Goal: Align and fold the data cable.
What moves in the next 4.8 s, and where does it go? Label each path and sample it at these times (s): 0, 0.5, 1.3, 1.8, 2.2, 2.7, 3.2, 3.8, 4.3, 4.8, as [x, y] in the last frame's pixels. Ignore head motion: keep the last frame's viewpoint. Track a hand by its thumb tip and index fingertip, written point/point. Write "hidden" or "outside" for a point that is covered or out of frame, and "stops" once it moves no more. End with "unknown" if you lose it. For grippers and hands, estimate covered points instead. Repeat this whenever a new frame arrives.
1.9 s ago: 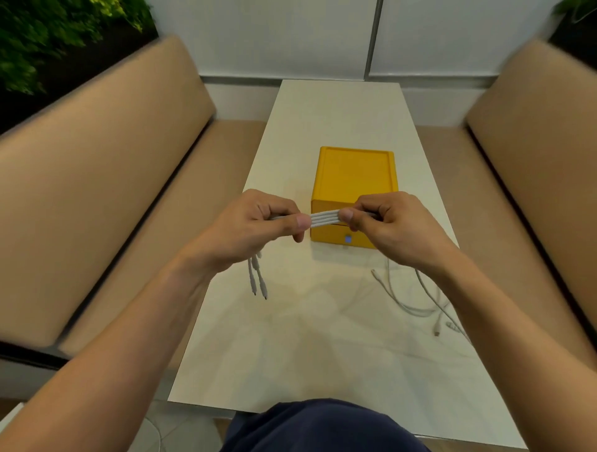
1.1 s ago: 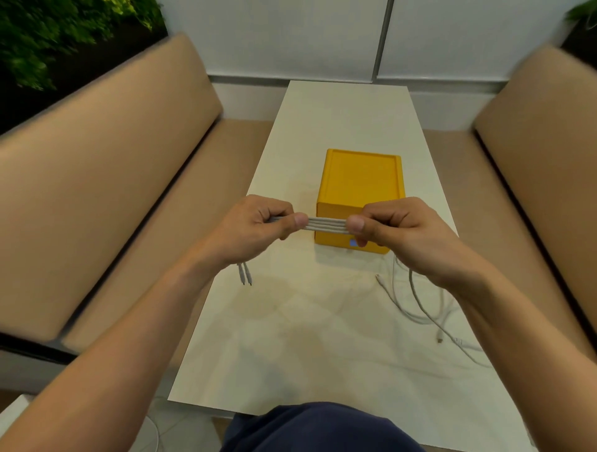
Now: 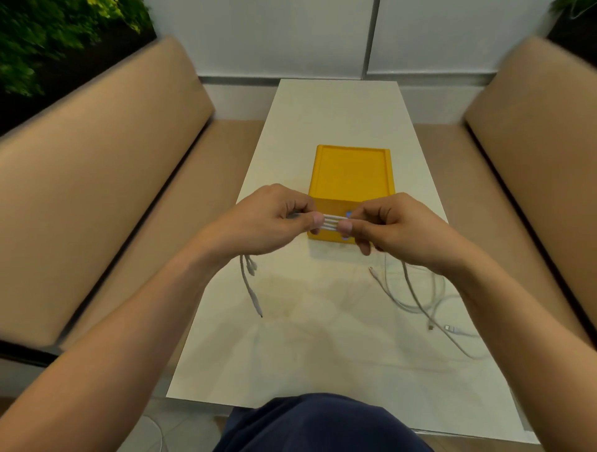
bundle of white data cables: [331, 223] [330, 224] [325, 218] [337, 218] [332, 211] [331, 216] [331, 215] [326, 198] [322, 215] [323, 215]
left hand: [319, 214]/[313, 232] [314, 211]/[305, 233] [315, 208]/[310, 222] [314, 206]/[312, 221] [308, 197]/[305, 214] [310, 209]/[315, 217] [309, 208]/[301, 223] [295, 193]/[289, 211] [293, 206]/[285, 224] [290, 204]/[285, 221]
right hand: [340, 222]/[351, 243] [348, 218]/[358, 242] [340, 217]/[348, 240] [358, 218]/[361, 240] [355, 208]/[357, 234] [353, 216]/[358, 232] [352, 221]/[365, 232] [348, 208]/[362, 215] [350, 225]/[356, 234] [352, 222]/[355, 233]

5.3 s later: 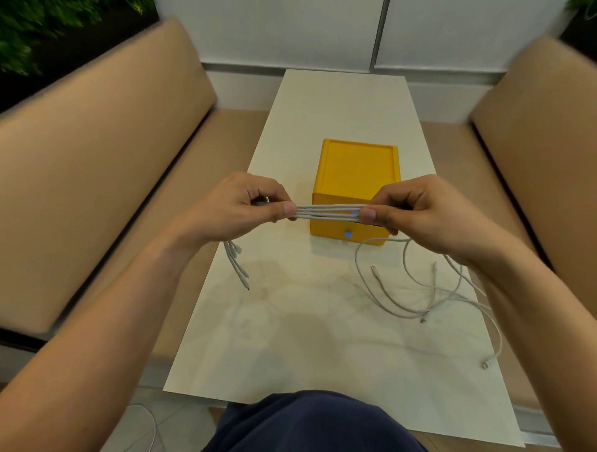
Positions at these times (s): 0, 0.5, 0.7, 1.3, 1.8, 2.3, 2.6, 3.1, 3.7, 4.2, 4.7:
bundle of white data cables: [328, 212] [358, 223] [358, 217] [327, 218] [330, 218] [346, 214] [345, 212] [343, 212] [345, 214] [354, 209] [347, 208]
left hand: [297, 205]/[297, 215] [342, 224]/[344, 244] [345, 216]/[343, 236] [314, 213]/[308, 232] [316, 211]/[311, 226] [331, 215]/[321, 223] [329, 218]/[321, 220] [329, 221]/[321, 223] [320, 203]/[312, 226] [333, 217]/[325, 226] [312, 201]/[313, 218]
right hand: [361, 210]/[371, 226] [375, 218]/[382, 233] [371, 215]/[379, 232] [342, 223]/[345, 234] [349, 217]/[347, 233] [368, 212]/[372, 229] [364, 226]/[368, 222] [358, 225]/[359, 225] [373, 208]/[375, 223] [381, 213]/[383, 221] [379, 201]/[378, 218]

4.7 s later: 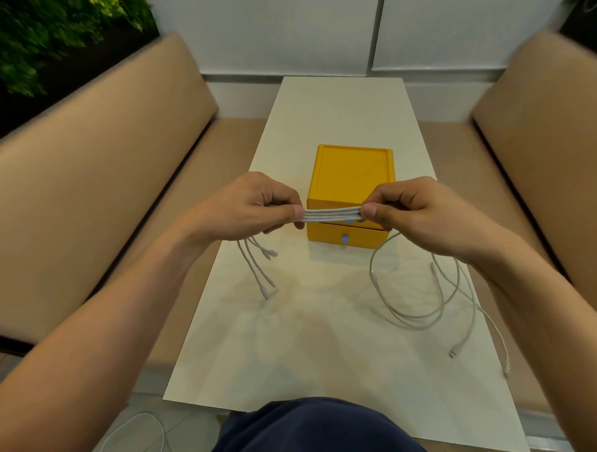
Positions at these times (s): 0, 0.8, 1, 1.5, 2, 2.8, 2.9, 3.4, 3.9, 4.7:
bundle of white data cables: [333, 214] [337, 227] [339, 232] [307, 233] [312, 233] [306, 233] [313, 228] [358, 228] [363, 227] [321, 232]
left hand: [299, 209]/[300, 226] [306, 218]/[303, 232] [311, 226]/[307, 241] [279, 232]/[264, 255] [302, 230]/[305, 252] [292, 224]/[279, 236] [298, 220]/[286, 232] [332, 217]/[322, 230] [340, 222]/[330, 237] [305, 227]/[296, 234]
right hand: [364, 207]/[364, 223] [365, 238]/[373, 249] [366, 236]/[367, 249] [338, 228]/[343, 250] [317, 235]/[325, 255] [320, 240]/[317, 250] [325, 236]/[321, 248] [387, 230]/[384, 247] [388, 236]/[381, 239] [333, 246]/[347, 247]

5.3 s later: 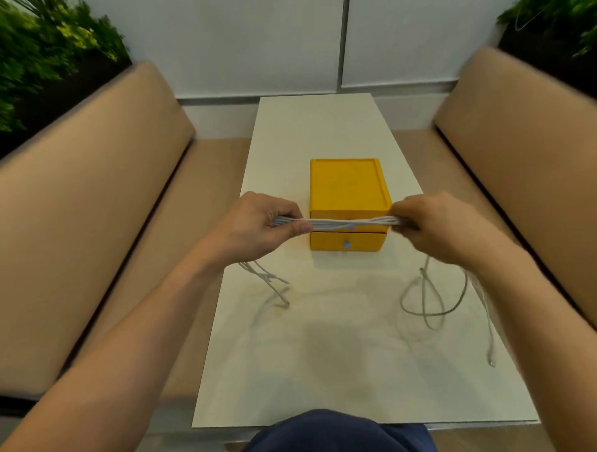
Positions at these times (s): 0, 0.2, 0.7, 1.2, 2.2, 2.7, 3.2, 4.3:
bundle of white data cables: [349, 223] [377, 208] [317, 249] [312, 237] [316, 237] [315, 239] [315, 224] [301, 233]
left hand: [310, 222]/[301, 232] [300, 217]/[291, 229] [315, 245]/[304, 255] [303, 235]/[296, 245] [303, 232]/[294, 242] [296, 233]/[287, 244] [295, 222]/[290, 238] [283, 231]/[272, 246]
right hand: [399, 224]/[394, 227] [485, 181]/[463, 172] [321, 247]/[319, 255] [323, 236]/[333, 244] [328, 242]/[330, 246] [333, 245]/[333, 255] [333, 218]/[344, 237] [319, 234]/[340, 247]

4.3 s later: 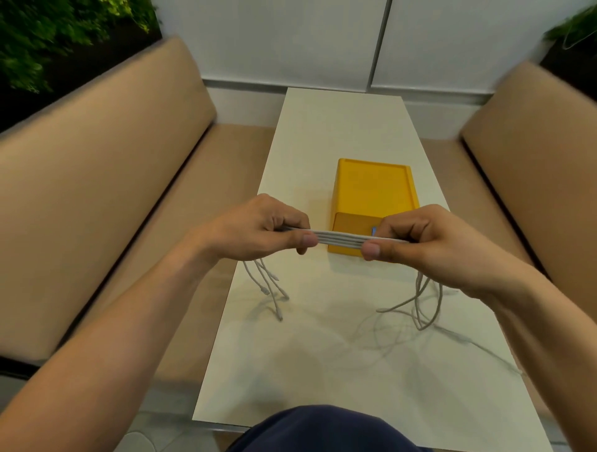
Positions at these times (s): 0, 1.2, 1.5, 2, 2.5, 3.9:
bundle of white data cables: [341, 240] [302, 267] [309, 261] [287, 247] [307, 270] [356, 270]
left hand: [321, 235]/[307, 250] [281, 256]/[243, 264] [284, 253]/[251, 261] [265, 230]/[228, 235] [280, 267]/[268, 287] [332, 268]/[323, 284]
right hand: [365, 245]/[383, 261] [326, 272]/[332, 287] [334, 261]/[338, 274] [313, 256]/[318, 271] [330, 268]/[338, 283] [376, 278]/[377, 274]

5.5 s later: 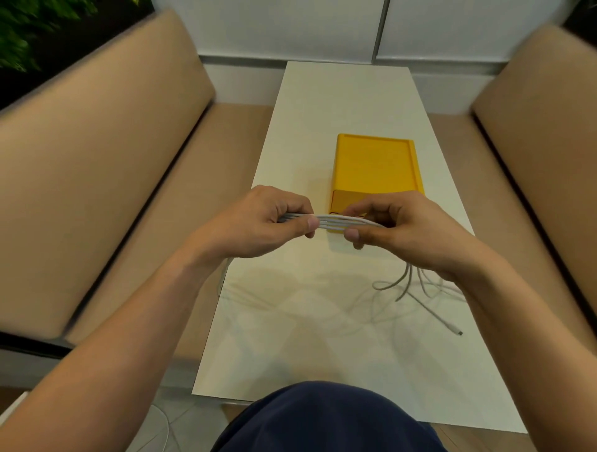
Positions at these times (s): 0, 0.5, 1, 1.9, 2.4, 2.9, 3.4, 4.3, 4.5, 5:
bundle of white data cables: [333, 222] [329, 214] [321, 213] [331, 215] [326, 228] [358, 229] [359, 237] [358, 245] [354, 238] [353, 227]
left hand: [314, 218]/[309, 236] [315, 207]/[315, 219] [308, 208]/[297, 223] [311, 213]/[301, 227] [304, 223]/[289, 244] [352, 230]/[352, 252] [347, 234]/[332, 250] [341, 240]/[328, 251] [336, 235]/[323, 248] [334, 218]/[327, 239]
right hand: [344, 229]/[344, 225] [346, 211]/[338, 209] [337, 208]/[343, 227] [349, 218]/[363, 236] [349, 224]/[366, 242] [357, 233]/[373, 248] [372, 242]/[372, 256] [369, 258]/[368, 251] [367, 252]/[361, 257] [373, 223]/[376, 245]

